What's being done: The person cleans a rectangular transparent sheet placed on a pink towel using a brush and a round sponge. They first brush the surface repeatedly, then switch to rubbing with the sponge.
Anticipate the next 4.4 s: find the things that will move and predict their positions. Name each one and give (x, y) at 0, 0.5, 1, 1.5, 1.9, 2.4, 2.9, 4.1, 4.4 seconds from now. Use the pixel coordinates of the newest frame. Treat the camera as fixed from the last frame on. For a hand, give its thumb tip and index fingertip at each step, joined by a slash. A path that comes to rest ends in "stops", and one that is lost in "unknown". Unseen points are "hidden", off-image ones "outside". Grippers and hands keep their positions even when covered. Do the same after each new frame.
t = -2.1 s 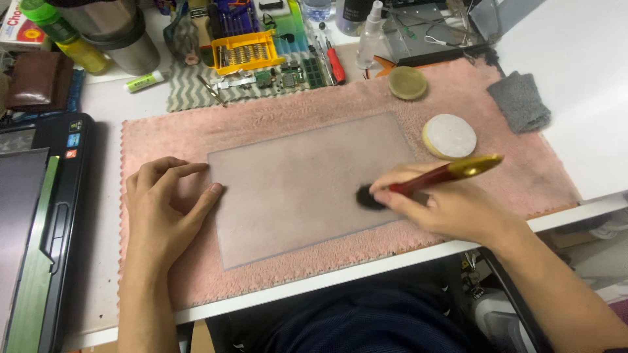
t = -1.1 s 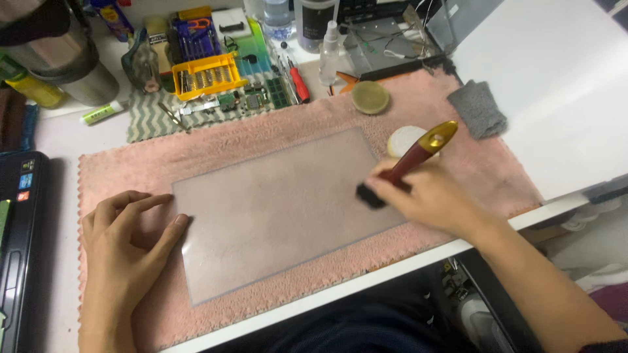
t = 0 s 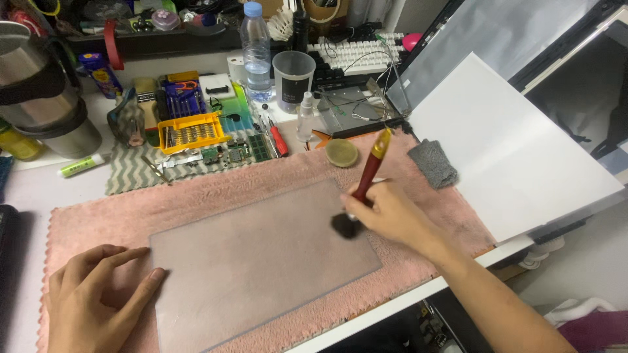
red and gold handled brush: (366, 182) (351, 172) (349, 175) (342, 157) (333, 160) (336, 177) (358, 189) (343, 246) (340, 248)
right hand: (343, 200)/(348, 218) (337, 190)/(343, 205) (334, 197)/(329, 200) (330, 181)/(326, 178) (319, 184)/(316, 181) (321, 203)/(316, 200) (336, 218)/(332, 205) (340, 263)/(329, 267) (335, 260)/(323, 263)

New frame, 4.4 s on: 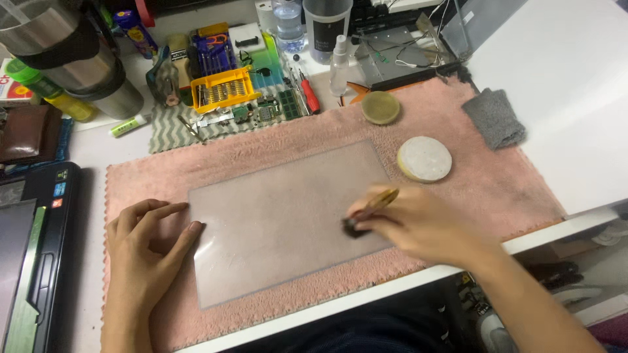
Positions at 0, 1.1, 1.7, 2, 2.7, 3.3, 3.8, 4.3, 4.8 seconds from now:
red and gold handled brush: (369, 212) (368, 199) (372, 167) (376, 170) (360, 145) (320, 137) (309, 143) (322, 151) (310, 181)
right hand: (362, 224)/(351, 226) (349, 222)/(340, 217) (355, 192)/(345, 186) (357, 198)/(349, 192) (339, 175)/(332, 166) (301, 159)/(295, 151) (295, 174)/(287, 166) (306, 178)/(300, 172) (299, 205)/(291, 196)

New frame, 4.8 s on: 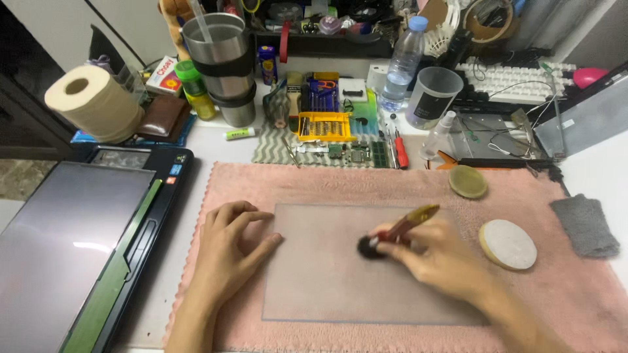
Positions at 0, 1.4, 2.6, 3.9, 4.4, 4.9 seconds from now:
red and gold handled brush: (397, 230) (418, 253) (380, 267) (371, 230) (395, 196) (373, 184)
right hand: (381, 249)/(373, 239) (401, 272)/(388, 261) (370, 282)/(355, 277) (357, 250)/(344, 247) (380, 226)/(367, 216) (357, 209)/(346, 198)

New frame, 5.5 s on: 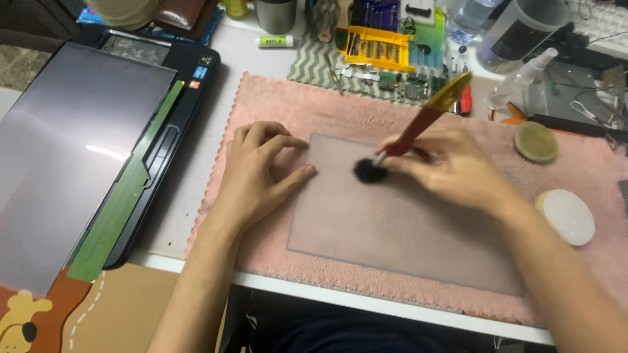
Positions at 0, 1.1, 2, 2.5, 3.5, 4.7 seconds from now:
red and gold handled brush: (414, 129) (411, 193) (410, 204) (381, 168) (397, 109) (345, 163)
left hand: (312, 172)/(305, 147) (315, 172)/(305, 148) (316, 174)/(304, 151) (314, 172)/(303, 149) (254, 121)/(271, 126) (264, 129)/(269, 115)
right hand: (386, 159)/(376, 147) (385, 212)/(376, 202) (371, 231)/(359, 224) (347, 199)/(339, 188) (364, 145)/(361, 134) (314, 202)/(306, 187)

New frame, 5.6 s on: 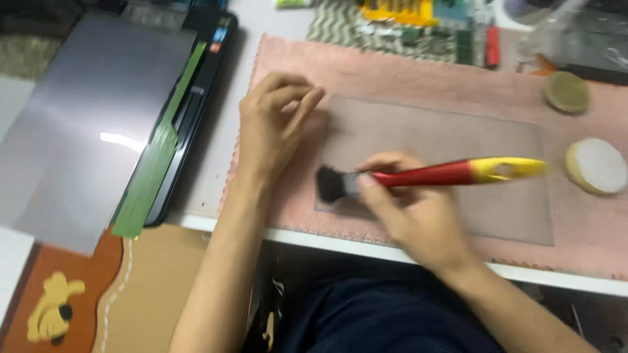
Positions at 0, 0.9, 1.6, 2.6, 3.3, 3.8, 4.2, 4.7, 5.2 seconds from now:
red and gold handled brush: (430, 176) outside (496, 168) (502, 156) (414, 120) outside (489, 95) (497, 115) (475, 89)
rectangular transparent sheet: (432, 167) (432, 167) (432, 167) (429, 164) (442, 159) (439, 163) (428, 165) (418, 166) (433, 165)
left hand: (321, 93)/(319, 96) (342, 133)/(335, 113) (335, 136)/(338, 124) (332, 224)/(344, 125) (352, 210)/(348, 109) (350, 211)/(349, 107) (337, 212)/(336, 95) (332, 214)/(322, 84) (337, 169)/(311, 69)
right hand: (363, 181)/(361, 171) (587, 198)/(584, 197) (466, 177)/(457, 178) (459, 165)/(460, 163) (378, 131)/(372, 129) (575, 139)/(575, 157) (443, 108)/(438, 105) (464, 127)/(466, 136) (434, 100)/(430, 101)

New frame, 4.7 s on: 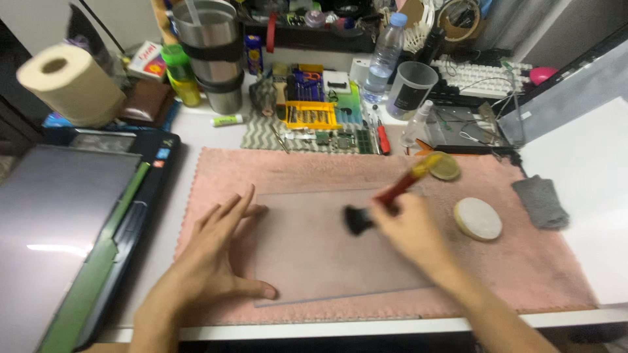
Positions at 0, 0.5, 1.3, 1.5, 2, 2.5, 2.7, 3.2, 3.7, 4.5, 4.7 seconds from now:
red and gold handled brush: (394, 192) (368, 178) (473, 176) (459, 172) (296, 202) (278, 227) (277, 237) (312, 211) (296, 220) (312, 197) (315, 226)
left hand: (272, 301)/(250, 187) (270, 257)/(237, 179) (273, 256)/(264, 207) (276, 254)/(265, 207) (273, 249)/(246, 186) (274, 253)/(261, 199) (265, 246)/(268, 209) (266, 238)/(269, 215) stops
right hand: (372, 204)/(377, 210) (340, 189)/(339, 189) (446, 187)/(451, 191) (429, 179)/(432, 175) (286, 204)/(268, 189) (272, 237)/(257, 230) (265, 249)/(256, 251) (289, 232)/(280, 234) (283, 233)/(274, 227) (306, 202)/(296, 200) (308, 243)/(299, 237)

